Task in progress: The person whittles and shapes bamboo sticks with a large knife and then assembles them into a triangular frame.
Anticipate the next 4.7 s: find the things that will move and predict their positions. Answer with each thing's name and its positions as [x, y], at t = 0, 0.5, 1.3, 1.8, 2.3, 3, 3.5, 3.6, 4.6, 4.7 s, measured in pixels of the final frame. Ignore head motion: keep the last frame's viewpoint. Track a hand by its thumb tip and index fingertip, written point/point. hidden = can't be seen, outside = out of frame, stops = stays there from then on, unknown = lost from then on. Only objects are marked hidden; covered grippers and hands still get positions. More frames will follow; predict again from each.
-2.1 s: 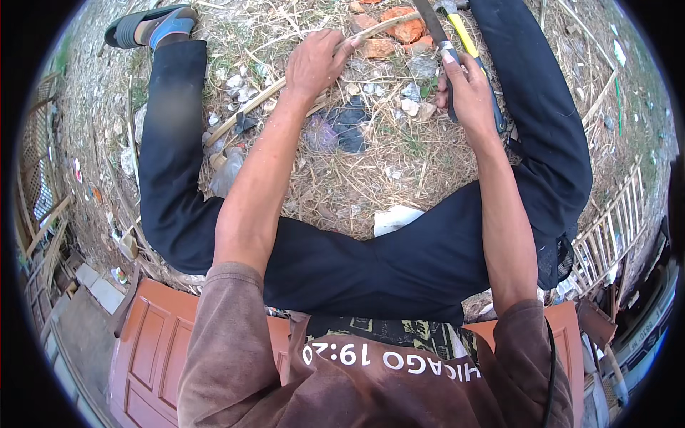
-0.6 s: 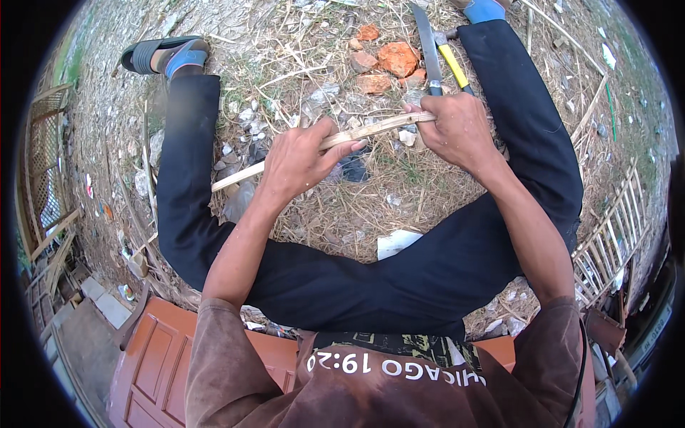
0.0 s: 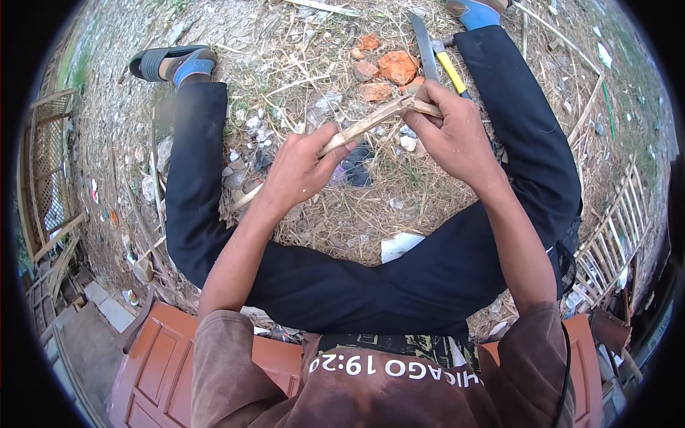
long bamboo stick: [316, 153] [363, 142] [376, 141] [329, 129] [314, 131] [310, 132] [293, 61] [255, 10] outside outside
large black-handled knife: [429, 66] [429, 66] [429, 66] [429, 66] [429, 66] [429, 66] [457, 78] [482, 72] [436, 61] [436, 61]
yellow-handled claw hammer: [456, 81] [456, 81] [456, 81] [456, 81] [456, 81] [463, 90] [485, 78] [512, 56] outside outside
short bamboo piece: [426, 108] [447, 113] [427, 96] [385, 51] [370, 59] stops
left hand: [346, 147]/[332, 150] [371, 142]/[354, 182] [391, 129]/[370, 184] [354, 93]/[355, 137] [359, 101]/[342, 112] [336, 111]/[329, 120] [289, 69]/[291, 80] [248, 20]/[265, 28] outside outside
right hand: [409, 119]/[418, 115] [451, 123]/[471, 127] [425, 92]/[432, 126] [423, 40]/[425, 36] [433, 89]/[424, 102] [468, 109]/[480, 98] [484, 96]/[493, 99] [504, 75]/[502, 79] [537, 51]/[511, 28] [543, 32]/[520, 0]

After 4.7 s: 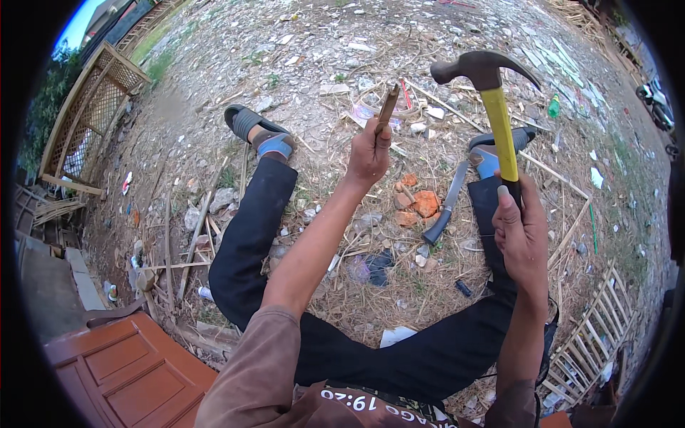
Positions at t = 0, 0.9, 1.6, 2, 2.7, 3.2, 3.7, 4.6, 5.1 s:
long bamboo stick: [383, 120] [398, 129] [398, 126] [396, 121] [344, 128] [357, 222] [353, 231] [351, 228] [349, 226]
yellow-handled claw hammer: [505, 150] [553, 137] [497, 156] [487, 140] [497, 217] [488, 224] [474, 237] [457, 221] [462, 212]
left hand: [389, 130]/[386, 131] [407, 134]/[401, 133] [405, 128]/[401, 128] [403, 126]/[399, 126] [326, 76]/[349, 83] [400, 217]/[389, 213] [395, 226]/[389, 217] [395, 210]/[387, 213] [395, 211]/[385, 214]
right hand: [501, 193]/[498, 174] [530, 192]/[523, 174] [497, 200]/[502, 188] [489, 186]/[492, 173] [497, 243]/[496, 240] [478, 251]/[477, 247] [465, 263]/[469, 258] [461, 247]/[465, 242] [460, 237]/[466, 233]

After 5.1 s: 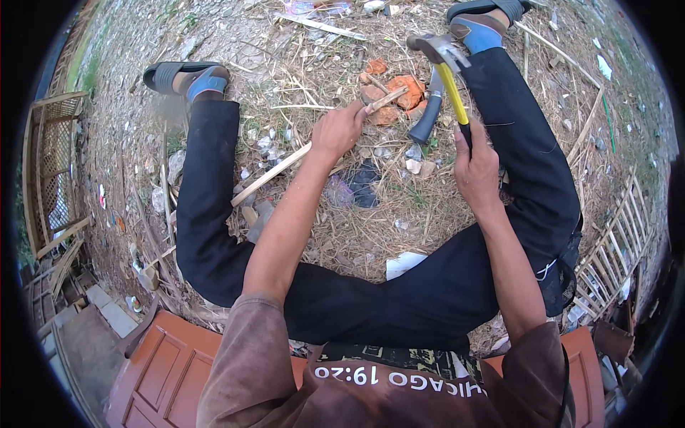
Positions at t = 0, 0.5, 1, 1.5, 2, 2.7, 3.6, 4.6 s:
long bamboo stick: [316, 144] [315, 147] [316, 142] [316, 142] [315, 143] [314, 143] [307, 167] [311, 157]
yellow-handled claw hammer: [456, 102] [441, 106] [463, 101] [445, 120] [459, 99] [465, 93] [423, 144] [469, 123]
left hand: [368, 112]/[357, 118] [368, 107]/[355, 114] [366, 107]/[359, 114] [366, 104]/[358, 114] [366, 104]/[358, 115] [366, 104]/[356, 117] [354, 135]/[344, 143] [344, 147]/[345, 135]
right hand: [459, 134]/[465, 128] [454, 135]/[458, 121] [468, 137]/[472, 123] [457, 149]/[462, 137] [458, 138]/[461, 123] [469, 128]/[472, 114] [434, 178]/[440, 160] [472, 160]/[486, 142]

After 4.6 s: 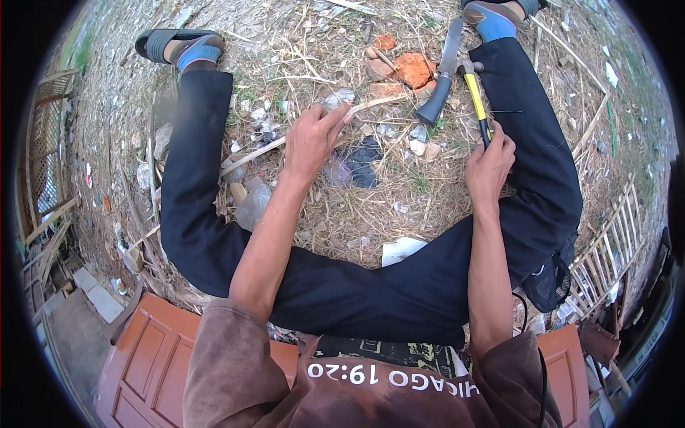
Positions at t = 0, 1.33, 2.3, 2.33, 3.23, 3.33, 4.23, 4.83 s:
long bamboo stick: [308, 129] [317, 119] [317, 117] [315, 116] [330, 141] [328, 140] [328, 149] [336, 156]
large black-handled knife: [446, 71] [445, 88] [434, 96] [435, 95] [433, 84] [464, 57] [431, 107] [432, 82]
left hand: [344, 120]/[347, 108] [365, 97]/[366, 87] [365, 95]/[364, 88] [364, 94]/[363, 86] [352, 109]/[351, 136] [351, 108]/[350, 137] [355, 112]/[354, 137] [367, 130]/[361, 148]
right hand: [479, 145]/[494, 128] [456, 140]/[467, 129] [452, 135]/[462, 132] [451, 135]/[462, 131] [455, 130]/[466, 121] [472, 127]/[482, 118] [455, 132]/[461, 138] [460, 139]/[462, 143]

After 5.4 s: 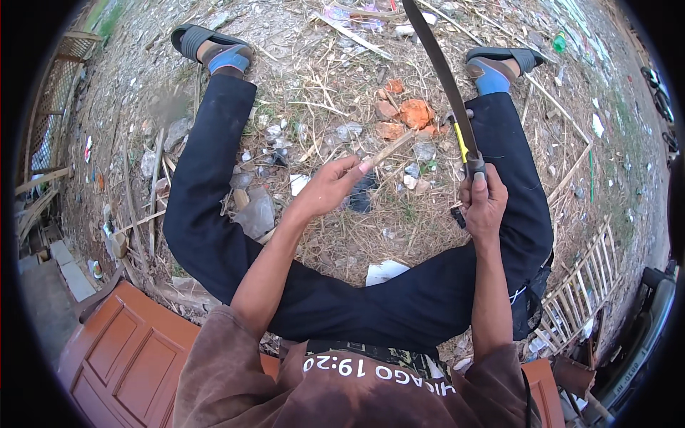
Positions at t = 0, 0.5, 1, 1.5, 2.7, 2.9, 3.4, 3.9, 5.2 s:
long bamboo stick: [340, 183] [348, 193] [354, 198] [348, 198] [332, 184] [322, 178] [407, 77] [449, 66] [380, 75]
large black-handled knife: [462, 118] [431, 130] [426, 139] [426, 136] [398, 131] [384, 125] [503, 39] [486, 28] [540, 41]
left hand: [367, 164]/[356, 182] [374, 179]/[358, 199] [377, 182]/[360, 205] [376, 193]/[358, 208] [350, 178]/[340, 185] [330, 186]/[325, 184] [419, 89]/[416, 80] [375, 55]/[338, 15] [363, 14]/[330, 2]
right hand: [471, 172]/[462, 176] [469, 177]/[455, 190] [451, 185]/[450, 196] [461, 179]/[444, 207] [429, 159]/[414, 198] [427, 166]/[403, 188] [529, 129]/[516, 104] [496, 122]/[498, 130] [501, 150]/[478, 146]

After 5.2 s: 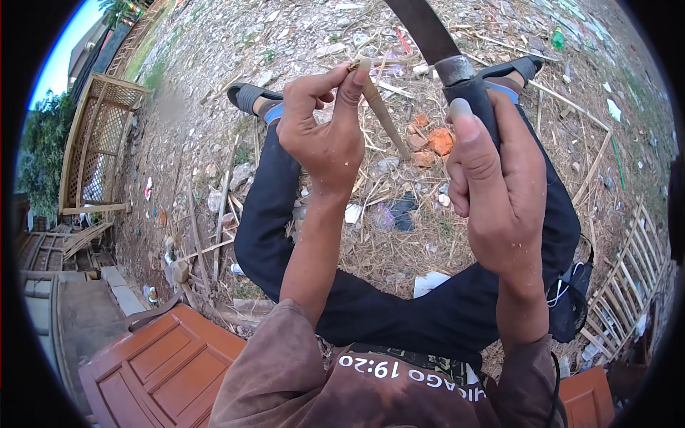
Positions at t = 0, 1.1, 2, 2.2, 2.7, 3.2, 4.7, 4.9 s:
long bamboo stick: [380, 110] [381, 116] [356, 106] [360, 107] [295, 26] [301, 55] [356, 82] [358, 82]
large black-handled knife: [447, 59] [399, 124] [416, 168] [422, 177] [419, 127] [433, 117] [395, 48] [397, 53]
left hand: [361, 76]/[343, 72] [357, 81]/[337, 71] [313, 66]/[281, 49] [323, 68]/[305, 52] outside [224, 27]/[224, 23] [349, 52]/[341, 33] [353, 53]/[343, 35]
right hand: [437, 129]/[439, 136] [423, 171]/[433, 165] [433, 191]/[438, 197] [433, 198]/[439, 204] [430, 144]/[436, 149] [443, 145]/[443, 147] [445, 74]/[418, 71] [449, 76]/[412, 78]

